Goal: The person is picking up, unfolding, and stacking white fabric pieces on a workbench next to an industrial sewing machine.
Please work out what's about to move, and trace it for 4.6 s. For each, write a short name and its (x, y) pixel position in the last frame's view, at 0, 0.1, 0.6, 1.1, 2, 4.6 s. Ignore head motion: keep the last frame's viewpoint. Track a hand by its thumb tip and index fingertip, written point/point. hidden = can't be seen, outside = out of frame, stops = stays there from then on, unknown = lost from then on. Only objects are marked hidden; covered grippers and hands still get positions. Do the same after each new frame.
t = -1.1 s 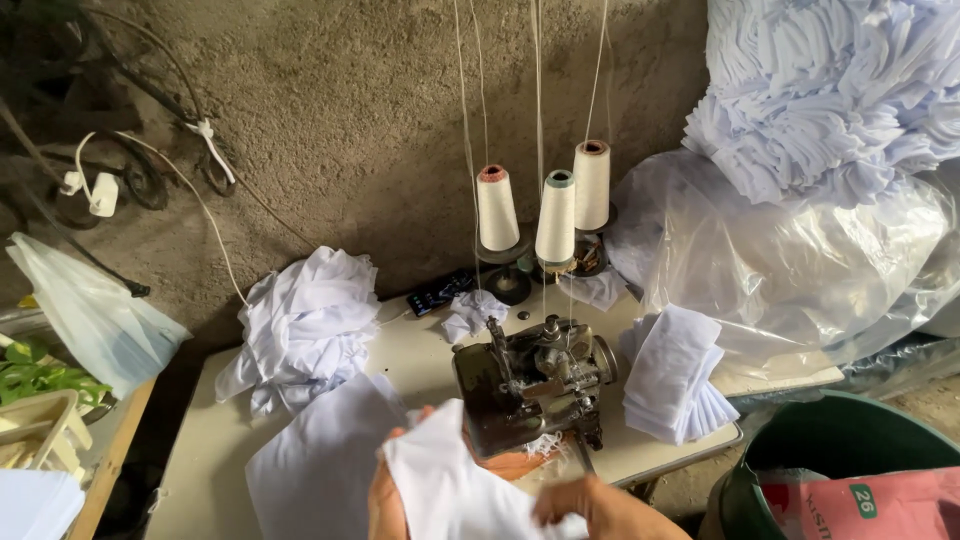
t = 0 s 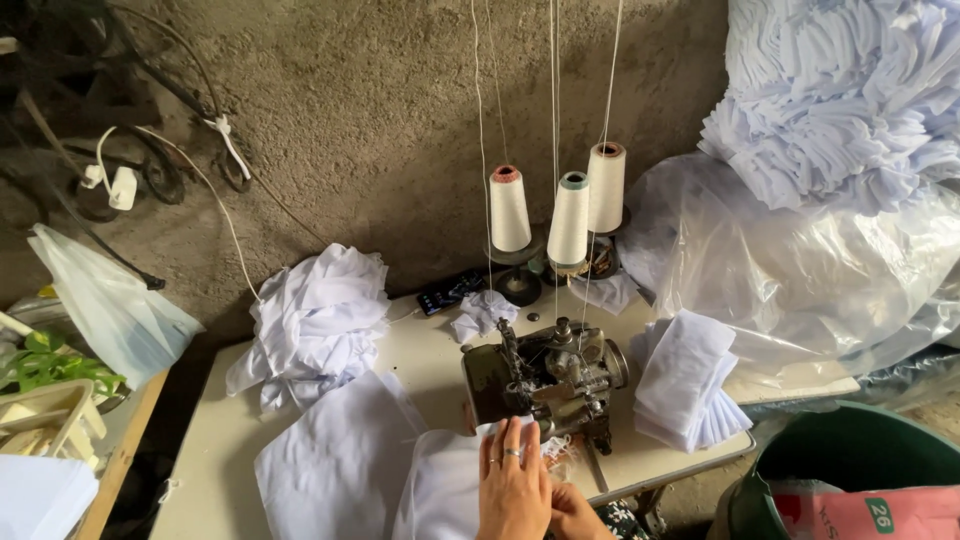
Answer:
white fabric piece: (449, 489) (451, 491) (491, 478) (507, 478) (477, 445) (463, 509)
left hand: (544, 463)/(533, 423) (549, 454)/(531, 413) (513, 422)/(507, 389) (491, 393)/(482, 352) (437, 335)/(440, 340) (486, 462)/(497, 459)
right hand: (525, 504)/(512, 494) (537, 494)/(521, 490) (548, 506)/(540, 505) (553, 501)/(547, 498) (523, 494)/(522, 496) outside/(470, 492)

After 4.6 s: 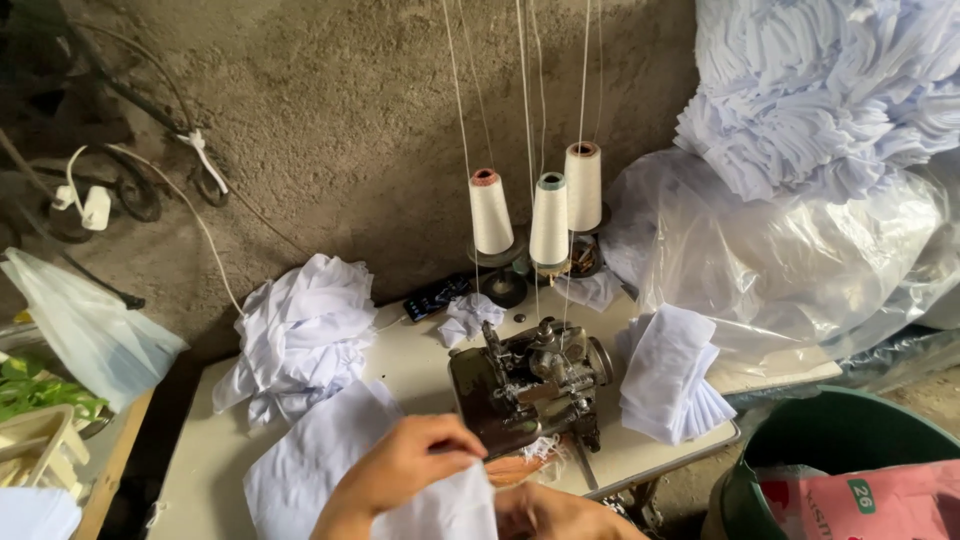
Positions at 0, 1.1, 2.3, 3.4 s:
white fabric piece: (444, 510) (472, 481) (456, 482) (464, 470)
left hand: (466, 463)/(477, 459) (524, 447)/(522, 419) (533, 458)/(523, 422) (552, 462)/(550, 432)
right hand: outside/(451, 493) (526, 468)/(523, 474) (533, 490)/(530, 497) (544, 480)/(544, 488)

